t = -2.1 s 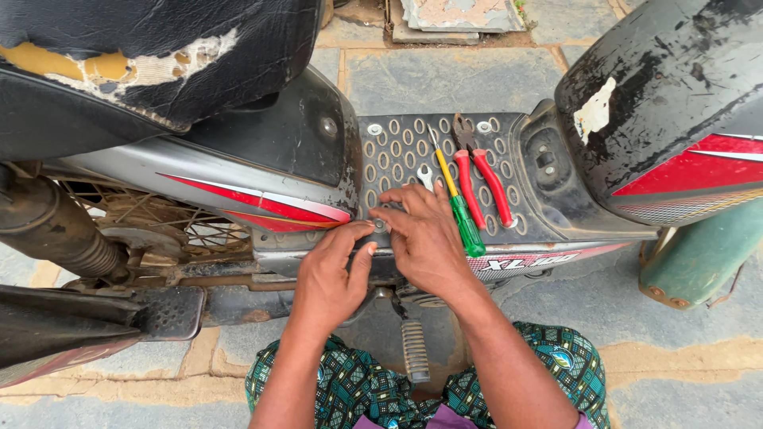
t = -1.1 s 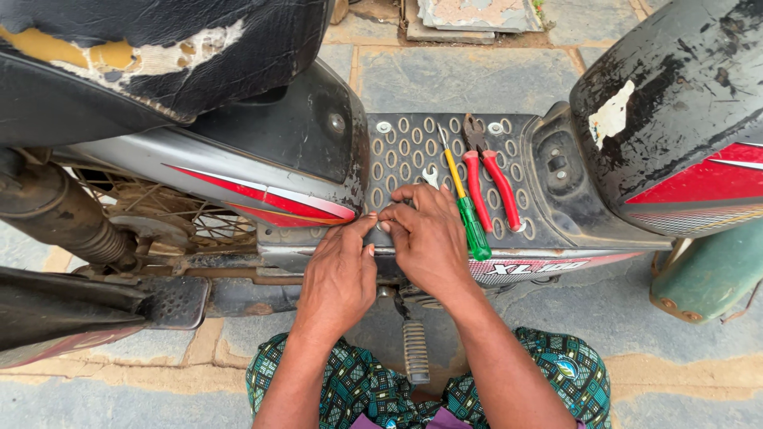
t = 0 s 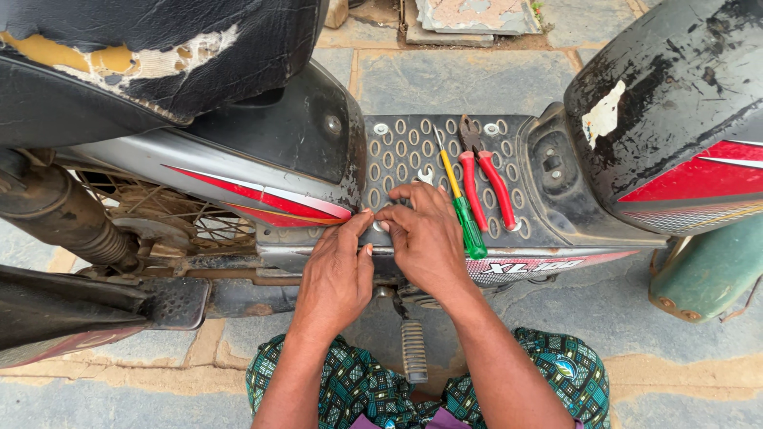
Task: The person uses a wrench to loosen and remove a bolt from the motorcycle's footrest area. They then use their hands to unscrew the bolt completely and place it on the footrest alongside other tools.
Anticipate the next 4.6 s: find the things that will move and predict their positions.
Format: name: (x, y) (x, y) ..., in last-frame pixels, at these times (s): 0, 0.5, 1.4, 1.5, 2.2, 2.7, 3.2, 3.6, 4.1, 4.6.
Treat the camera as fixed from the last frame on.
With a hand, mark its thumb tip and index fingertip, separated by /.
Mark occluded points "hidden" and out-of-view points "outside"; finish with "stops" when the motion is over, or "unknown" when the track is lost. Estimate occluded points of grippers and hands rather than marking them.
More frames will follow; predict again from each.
left hand: (367, 250)/(363, 211) (367, 249)/(362, 208) (364, 248)/(358, 205) (364, 249)/(358, 205) (365, 250)/(356, 202) (365, 250)/(356, 202) (366, 250)/(354, 200) (367, 250)/(353, 199) (375, 253)/(366, 206) (402, 264)/(382, 223)
right hand: (386, 222)/(381, 216) (397, 225)/(382, 211) (388, 226)/(376, 215) (383, 228)/(380, 215) (381, 224)/(390, 218) (381, 225)/(388, 214) (380, 223)/(392, 213) (387, 223)/(383, 204) (392, 211)/(389, 202) (412, 201)/(416, 192)

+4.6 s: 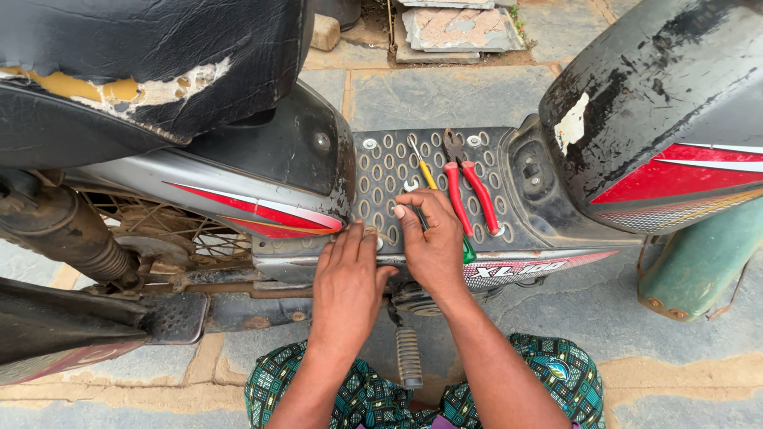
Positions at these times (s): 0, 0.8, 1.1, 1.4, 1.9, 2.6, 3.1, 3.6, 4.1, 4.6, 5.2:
silver bolt with washer: (377, 242) (377, 242) (381, 242) (393, 252) hidden hidden hidden (393, 219) stops
silver bolt: (500, 230) (500, 230) (500, 230) (500, 230) (498, 227) (497, 224) (498, 224) (500, 222) (503, 219) (523, 209) (543, 277)
flat silver washer: (498, 231) (498, 231) (498, 231) (498, 231) (498, 231) (498, 231) (498, 231) (498, 231) (498, 231) (506, 243) (518, 262)
left hand: (391, 269)/(371, 231) (367, 248)/(380, 233) (376, 250)/(383, 231) (385, 264)/(393, 239) (399, 237)/(410, 220) (383, 239)/(409, 193) (399, 233)/(409, 185) (499, 249)/(483, 211) (502, 250)/(491, 213) (508, 247)/(495, 231) (505, 265)/(516, 257)
right hand: (398, 209)/(402, 200) (394, 246)/(383, 231) (395, 250)/(383, 238) (395, 259)/(400, 228) (495, 225)/(500, 216) (498, 230)/(494, 211) (502, 224)/(500, 215) (502, 218)/(499, 212) (509, 219)/(502, 208) (529, 214)/(527, 202) (554, 290)/(551, 275)

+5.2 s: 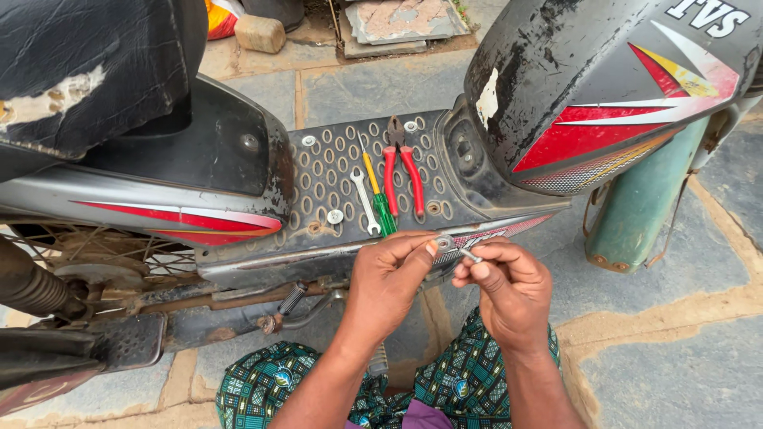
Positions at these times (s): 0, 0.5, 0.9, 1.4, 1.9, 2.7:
silver bolt: (471, 255) (467, 290) (445, 294) (419, 314) (408, 323) (411, 309)
flat silver washer: (442, 243) (446, 286) (437, 292) (417, 316) (408, 323) (411, 313)
left hand: (430, 248)/(442, 239) (436, 305)/(441, 285) (426, 307)/(427, 285) (402, 322)/(413, 309) (333, 233)/(338, 203) (306, 300)/(315, 272)
right hand: (482, 266)/(478, 252) (481, 298)/(476, 285) (454, 305)/(451, 292) (422, 322)/(419, 300) (411, 330)/(408, 319) (414, 318)/(413, 312)

